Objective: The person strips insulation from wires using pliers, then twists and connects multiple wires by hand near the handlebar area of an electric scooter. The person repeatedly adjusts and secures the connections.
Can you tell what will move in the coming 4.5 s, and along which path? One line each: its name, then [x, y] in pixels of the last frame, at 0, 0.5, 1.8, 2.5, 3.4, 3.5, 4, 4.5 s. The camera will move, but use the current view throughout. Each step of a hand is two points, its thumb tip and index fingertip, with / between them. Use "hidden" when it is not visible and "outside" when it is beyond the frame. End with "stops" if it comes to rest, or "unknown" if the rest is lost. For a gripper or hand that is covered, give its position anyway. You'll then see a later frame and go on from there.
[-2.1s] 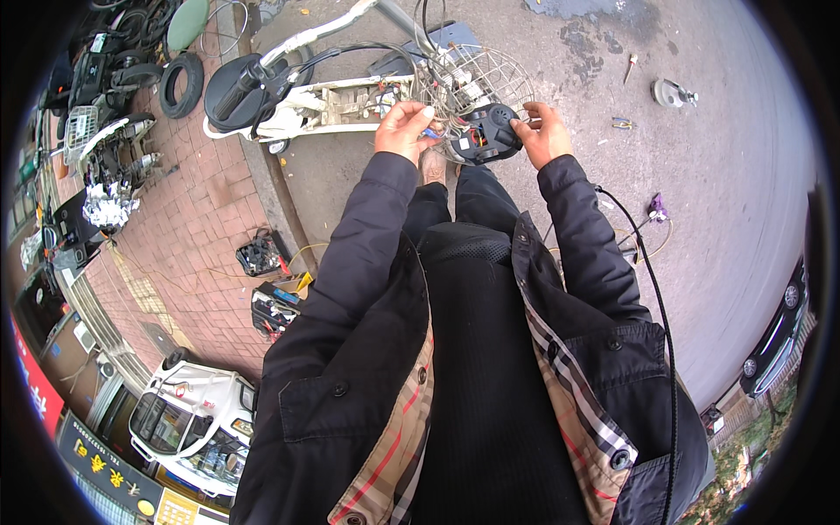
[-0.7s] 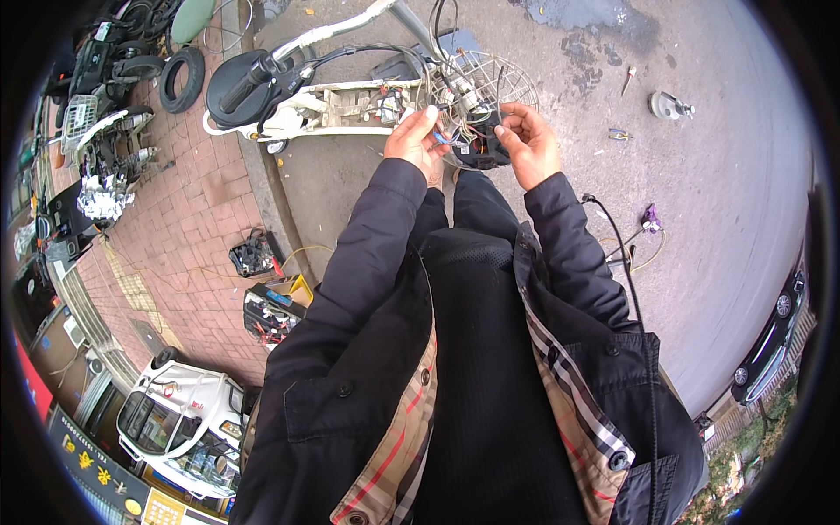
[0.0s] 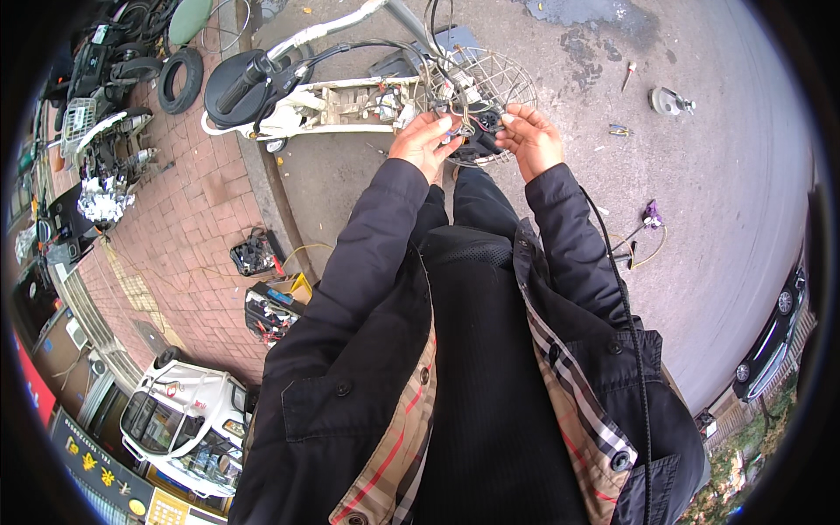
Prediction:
short black cable with connector: [509, 102] [514, 100] [496, 85] [500, 80] [556, 84] [556, 86] [544, 95] [537, 107]
wire bundle with blue connector: [449, 133] [442, 124] [438, 130] [469, 108] [469, 108] [469, 108] [474, 105] [468, 119]
left hand: [442, 120]/[441, 117] [443, 131]/[442, 120] [441, 117]/[437, 107] [335, 54]/[346, 47] [333, 57]/[345, 57] [333, 57]/[344, 56] [488, 114]/[483, 101] [465, 127]/[462, 118]
right hand: [509, 119]/[508, 110] [513, 119]/[515, 106] [501, 112]/[501, 100] [501, 112]/[502, 101] [544, 103]/[547, 94] [542, 104]/[547, 95] [532, 110]/[536, 104] [526, 111]/[526, 112]

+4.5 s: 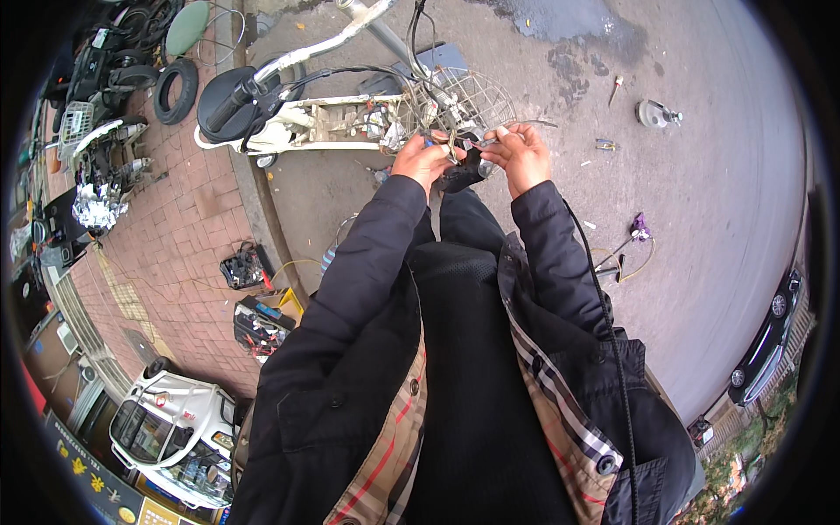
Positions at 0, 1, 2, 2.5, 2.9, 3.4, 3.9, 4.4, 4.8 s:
black headlight and horn housing: [463, 167] [466, 182] stops
right hand: [504, 130]/[505, 130] [497, 132]/[502, 128] [510, 129]/[507, 131] [513, 128]/[502, 136] [513, 128]/[500, 136] [520, 127]/[503, 133] [504, 127]/[492, 125] [494, 133]/[490, 124] [496, 129]/[486, 138]

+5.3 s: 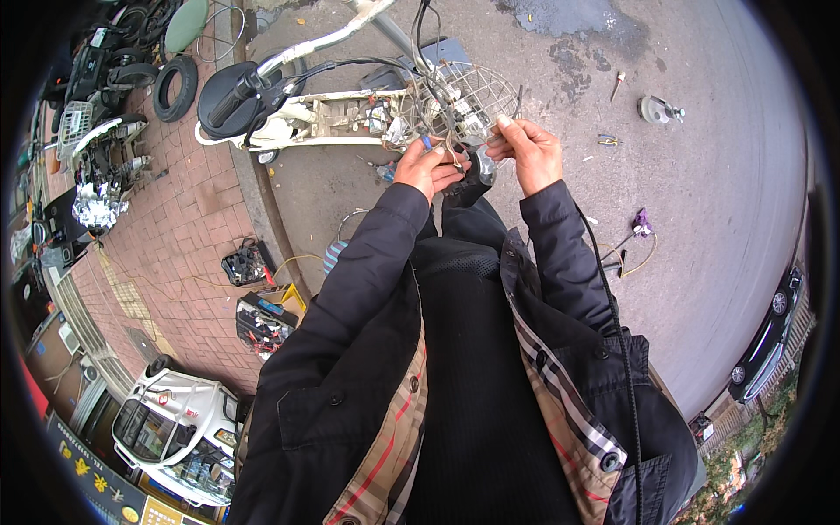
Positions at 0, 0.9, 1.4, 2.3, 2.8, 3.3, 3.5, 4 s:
short black cable with connector: [513, 115] [523, 125] [497, 109] [489, 121] [486, 113] [508, 124] [510, 118] [506, 110]
left hand: [437, 148]/[443, 142] [441, 146]/[449, 143] [444, 148]/[447, 140] [452, 151]/[449, 142] [439, 143]/[442, 132] [436, 150]/[442, 133] [436, 150]/[437, 130] [436, 149]/[431, 124]
right hand: [504, 121]/[494, 131] [521, 121]/[505, 125] [483, 138]/[480, 130] [470, 153]/[472, 151] [477, 138]/[475, 136] [490, 142]/[487, 137] [490, 136]/[487, 132] [488, 128]/[480, 121]

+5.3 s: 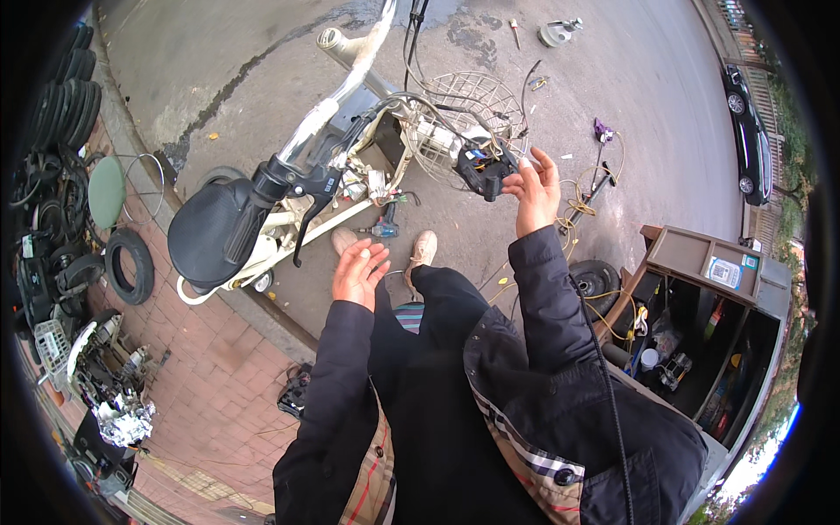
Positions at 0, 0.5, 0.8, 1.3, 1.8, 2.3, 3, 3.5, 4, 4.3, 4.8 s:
short black cable with connector: [524, 94] [524, 94] [524, 94] [524, 94] [524, 94] [524, 94] [524, 94] [524, 94] [524, 94] [525, 105] [524, 113]
left hand: [364, 252]/[368, 243] [375, 234]/[359, 254] [361, 228]/[349, 250] [375, 218]/[362, 236] [359, 195]/[353, 211] [357, 210]/[335, 229] [415, 155]/[410, 146] [439, 99]/[439, 85] [424, 106]/[425, 98] [413, 112]/[416, 104] [413, 126]/[411, 116]
right hand: [524, 160]/[532, 150] [463, 236]/[468, 228] [415, 244]/[421, 233] [415, 230]/[420, 220] [416, 234]/[416, 229] [653, 183]/[651, 171] [591, 176]/[583, 163] [540, 196]/[537, 191] [514, 149]/[519, 125] [514, 128]/[514, 110] [526, 116]/[526, 97]

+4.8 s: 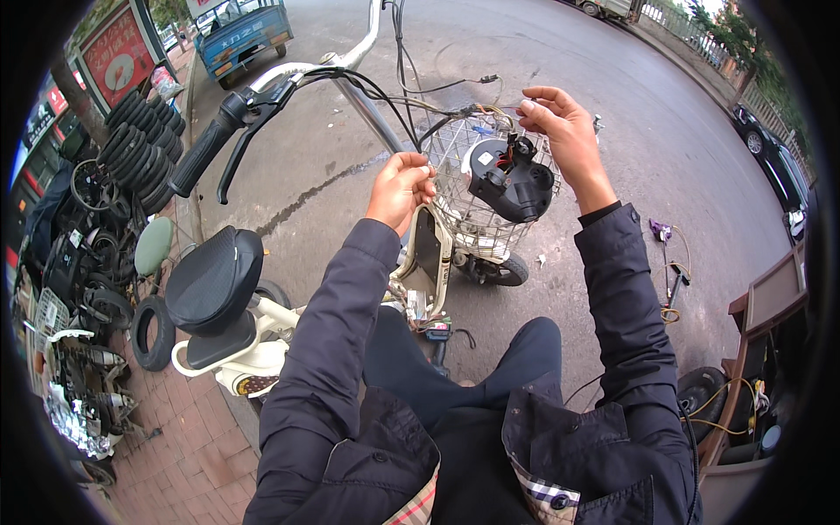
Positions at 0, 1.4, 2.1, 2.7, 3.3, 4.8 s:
black headlight and horn housing: [511, 180] [505, 182] [506, 185] [534, 190] stops
short black cable with connector: [528, 106] [545, 112] [529, 115] [538, 106] [535, 110] [545, 144]
wire bundle with blue connector: [482, 129] [461, 142] [454, 155] stops
left hand: [425, 169]/[423, 161] [466, 146]/[455, 140] [451, 160]/[447, 146] [467, 172]/[451, 161] [494, 166]/[494, 135] [498, 159]/[496, 162]
right hand: [528, 102]/[524, 94] [528, 130]/[520, 124] [525, 135]/[515, 126] [519, 145]/[526, 112] [511, 152]/[531, 132] [582, 123]/[538, 136]

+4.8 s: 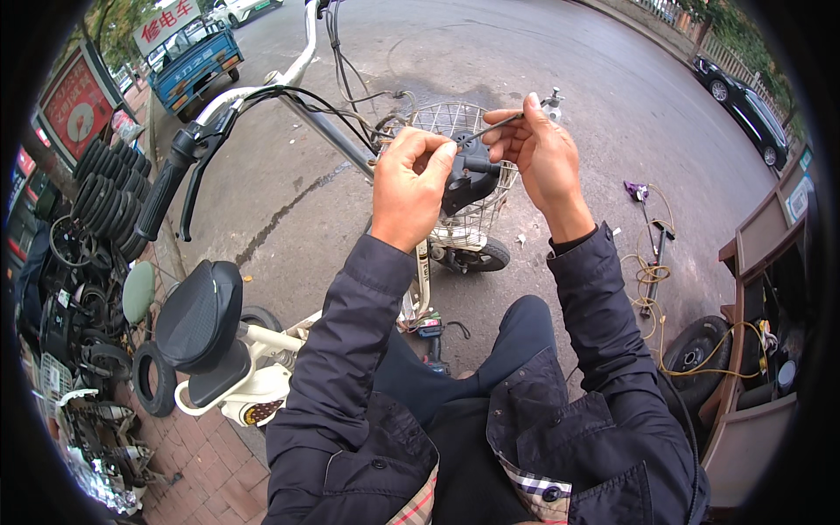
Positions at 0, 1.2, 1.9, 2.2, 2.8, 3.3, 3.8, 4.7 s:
short black cable with connector: [496, 125] [502, 133] [499, 138] [499, 133] [498, 132] [490, 137] [500, 137] [463, 137]
left hand: [451, 149]/[450, 152] [482, 146]/[481, 144] [483, 149]/[479, 146] [489, 146]/[482, 146] [485, 141]/[483, 138] [473, 141]/[475, 142] [486, 145]/[483, 141] [457, 143]/[463, 140]
right hand: [532, 97]/[489, 118] [502, 140]/[491, 148] [501, 146]/[502, 154] [507, 138]/[510, 140] [508, 131]/[511, 130] [515, 131]/[503, 126] [510, 143]/[504, 140] [585, 130]/[579, 133]

